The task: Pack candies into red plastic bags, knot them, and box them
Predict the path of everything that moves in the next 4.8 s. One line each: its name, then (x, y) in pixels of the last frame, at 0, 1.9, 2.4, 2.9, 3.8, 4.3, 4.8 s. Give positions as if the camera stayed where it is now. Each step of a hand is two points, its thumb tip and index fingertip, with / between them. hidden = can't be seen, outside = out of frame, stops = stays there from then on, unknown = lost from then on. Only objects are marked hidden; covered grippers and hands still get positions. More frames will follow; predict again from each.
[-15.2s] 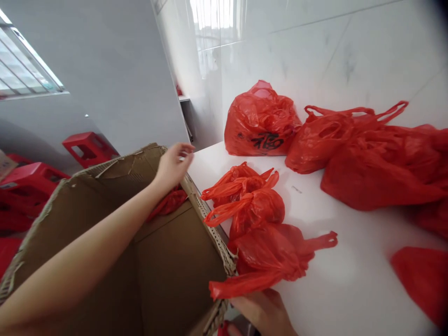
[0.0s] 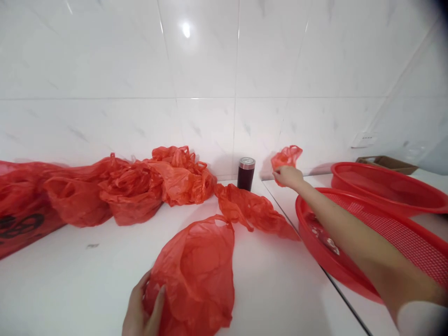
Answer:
red plastic bag with handles: (195, 275) outside outside hidden outside outside outside
handful of wrapped candies: (325, 237) hidden (317, 211) (259, 305) (260, 320) stops
left hand: (160, 285)/(151, 273) outside outside (214, 312)/outside outside outside outside

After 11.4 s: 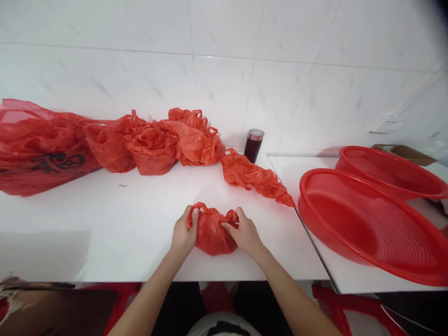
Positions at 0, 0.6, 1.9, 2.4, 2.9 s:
red plastic bag with handles: (214, 231) (221, 222) (224, 224) (176, 223) (119, 223)
left hand: (196, 211)/(199, 217) (194, 215)/(200, 213) (219, 215)/(220, 207) unknown
right hand: (226, 220)/(237, 221) (242, 215)/(245, 215) (245, 215)/(249, 209) (392, 255)/(399, 255) (402, 189)/(408, 188)

